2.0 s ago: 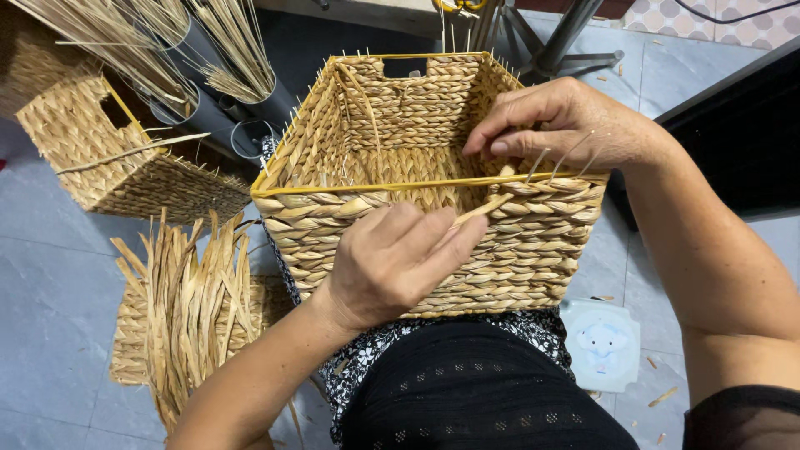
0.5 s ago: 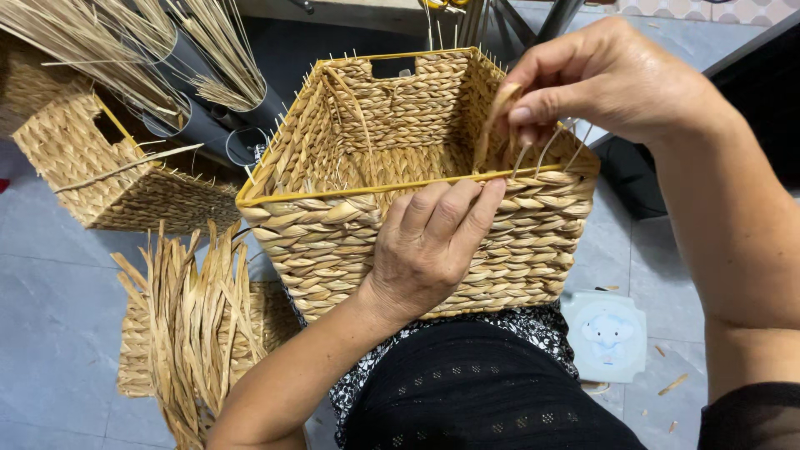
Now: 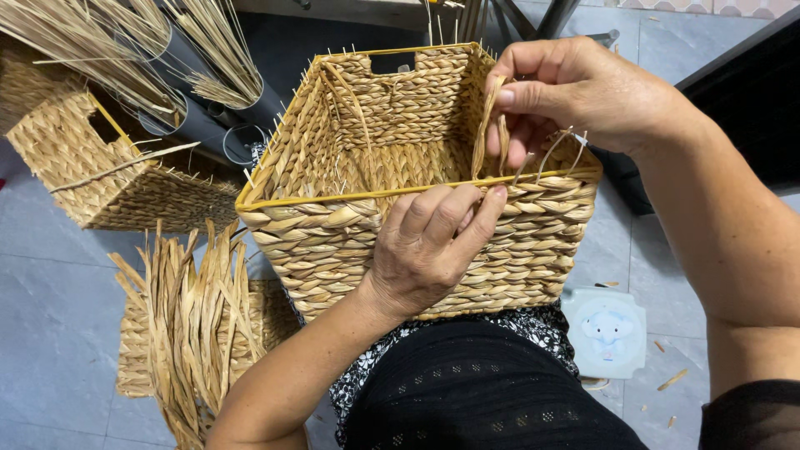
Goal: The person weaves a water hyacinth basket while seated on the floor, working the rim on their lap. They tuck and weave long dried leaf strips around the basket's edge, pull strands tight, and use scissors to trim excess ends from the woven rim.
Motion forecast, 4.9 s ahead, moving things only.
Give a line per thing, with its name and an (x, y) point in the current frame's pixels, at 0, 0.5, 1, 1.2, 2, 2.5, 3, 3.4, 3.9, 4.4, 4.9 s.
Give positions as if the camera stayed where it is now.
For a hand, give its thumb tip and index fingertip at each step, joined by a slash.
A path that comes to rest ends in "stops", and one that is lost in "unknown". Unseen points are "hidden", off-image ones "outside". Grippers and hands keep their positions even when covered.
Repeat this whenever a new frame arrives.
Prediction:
dried water hyacinth strip: (488, 112) (490, 107) (485, 108) (487, 115) (489, 125) (489, 120) (504, 170) (577, 221) (540, 218) (518, 186) (497, 192)
left hand: (480, 220)/(499, 188) (481, 218)/(500, 188) (482, 224)/(500, 189) (483, 227)/(500, 193) (486, 223)/(500, 192) (505, 194)/(493, 183) (498, 203)/(483, 149) (493, 195)/(499, 171) (519, 192)/(500, 179) (510, 190)/(496, 175) (494, 167)/(505, 172)
right hand: (500, 85)/(491, 103) (509, 113)/(505, 109) (497, 113)/(496, 110) (502, 143)/(485, 142) (508, 173)/(494, 174) (551, 65)/(540, 45) (545, 163)/(532, 165) (676, 253)/(632, 245) (562, 227)/(571, 212) (534, 193)/(535, 186) (541, 228)/(522, 185)

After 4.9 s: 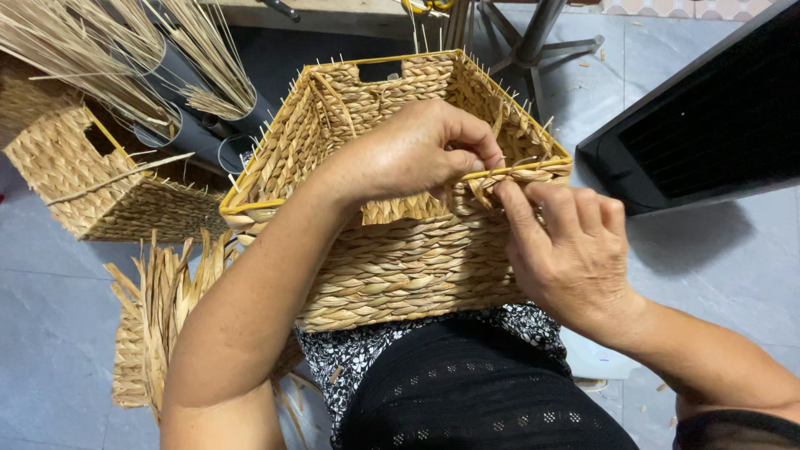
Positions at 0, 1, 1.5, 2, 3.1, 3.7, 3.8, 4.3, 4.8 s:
dried water hyacinth strip: (481, 190) (464, 132) (512, 155) (519, 130) (520, 146) (517, 149) (515, 148) (527, 158) (515, 184)
left hand: (477, 166)/(488, 170) (413, 107)/(427, 100) (465, 166)/(487, 174) (506, 192)/(499, 170) (517, 191)/(493, 159) (514, 195)/(500, 168) (511, 196)/(497, 172) (508, 194)/(504, 183) (510, 200)/(507, 185)
right hand: (526, 224)/(505, 182) (546, 146)/(516, 133) (528, 162)/(516, 149) (530, 110)/(528, 90) (533, 151)/(522, 143) (523, 162)/(516, 153) (521, 164)/(514, 155) (556, 146)/(558, 127) (523, 195)/(535, 186)

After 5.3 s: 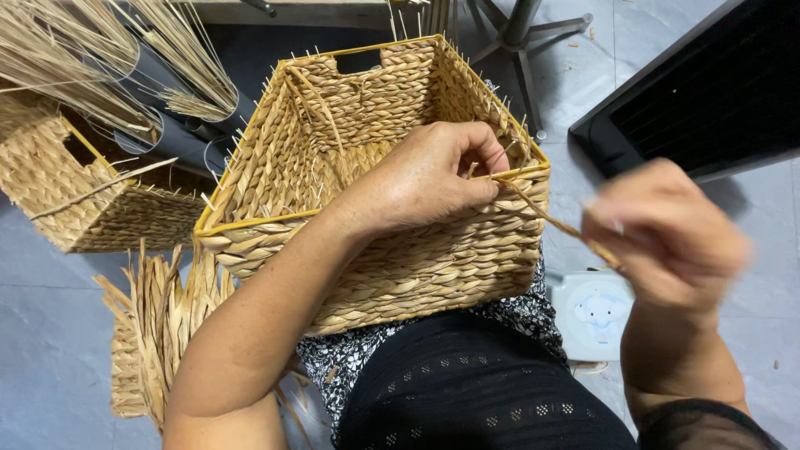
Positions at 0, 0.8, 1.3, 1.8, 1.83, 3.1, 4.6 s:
dried water hyacinth strip: (556, 222) (537, 204) (536, 214) (529, 204) (529, 204) (510, 189) (517, 196)
left hand: (491, 189)/(492, 179) (525, 185)/(503, 166) (521, 185)/(496, 175) (523, 177)/(505, 175) (524, 177)/(506, 174) (488, 171)/(510, 176) (515, 169)/(510, 182)
right hand: (603, 241)/(597, 226) (567, 202)/(563, 194) (551, 192)/(564, 189) (544, 180)/(557, 173) (544, 180)/(556, 173) (529, 174)/(541, 171) (543, 185)/(555, 179)

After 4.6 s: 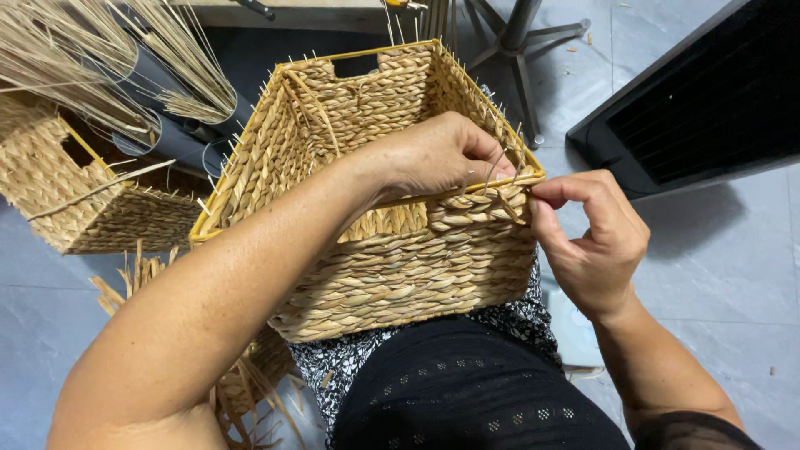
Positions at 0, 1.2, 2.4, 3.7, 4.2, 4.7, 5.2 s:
left hand: (510, 177)/(506, 188) (510, 151)/(505, 189) (550, 152)/(482, 203) (499, 169)/(514, 194) (511, 191)/(514, 185) (511, 186)/(513, 182) (514, 191)/(511, 191)
right hand: (537, 193)/(549, 187) (544, 210)/(541, 191) (545, 216)/(534, 200) (533, 205)/(541, 203) (525, 192)/(543, 195) (525, 194)/(538, 193) (531, 201)/(544, 202)

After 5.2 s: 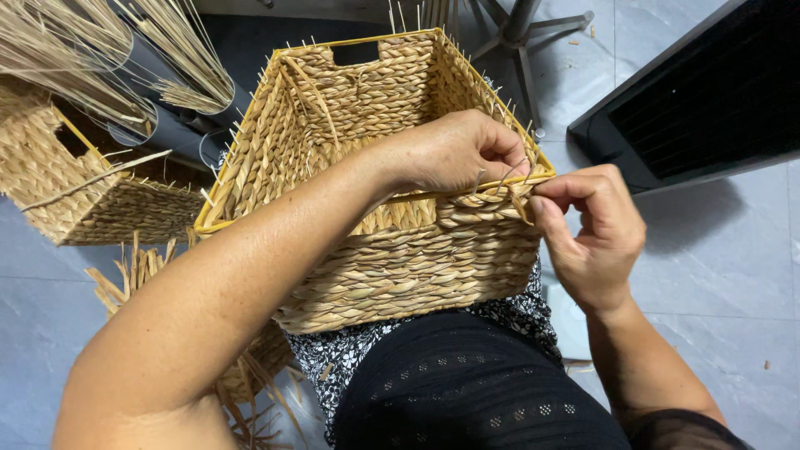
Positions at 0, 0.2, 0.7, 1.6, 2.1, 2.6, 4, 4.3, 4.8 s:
woven basket with yellow rim: (379, 184) (378, 183) (379, 182) (377, 181) (376, 180) (378, 178) (390, 140) (393, 141) (377, 161)
dried water hyacinth strip: (521, 204) (518, 199) (530, 201) (517, 194) (496, 145) (512, 149) hidden hidden hidden
metal scissors: hidden hidden hidden hidden hidden hidden outside outside (623, 2)
left hand: (518, 181)/(514, 182) (516, 176)/(514, 178) (519, 174)/(511, 181) (513, 177)/(511, 173) (473, 122)/(463, 124) (509, 166)/(520, 152) (384, 183)/(359, 166) (389, 174)/(367, 161) (382, 193)/(370, 162)
right hand: (535, 192)/(549, 192) (533, 181)/(548, 185) (548, 190)/(559, 179) (534, 181)/(541, 182) (567, 181)/(569, 171) (552, 155)/(550, 129) outside outside (601, 55)/outside

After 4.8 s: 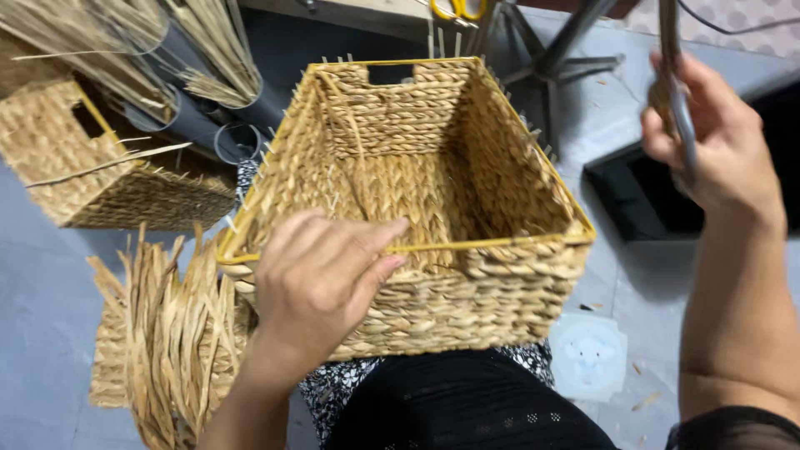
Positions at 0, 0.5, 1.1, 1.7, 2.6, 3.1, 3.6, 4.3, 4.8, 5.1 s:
woven basket with yellow rim: (402, 210) (400, 234) (399, 237) (398, 239) (402, 229) (405, 226) (389, 217) (386, 204) (360, 208) (353, 218)
metal scissors: (672, 94) (657, 238) (626, 233) (617, 232) (522, 319) (512, 307) (609, 264) (555, 251) (524, 244) (576, 139)
left hand: (409, 259)/(401, 227) (525, 277)/(521, 216) (570, 236)/(558, 216) (568, 224)/(553, 210) (511, 255)/(485, 250) (509, 267)/(503, 241) (467, 309)/(461, 287) (444, 391)/(403, 390) (358, 300)/(340, 312) (224, 272)/(244, 277)
right hand: (643, 141)/(661, 64) (661, 308)/(659, 212) (620, 293)/(607, 197) (619, 281)/(610, 209) (540, 309)/(524, 289) (530, 298)/(511, 271) (562, 279)/(577, 255) (540, 250)/(523, 239) (502, 252)/(496, 236) (549, 133)/(553, 125)

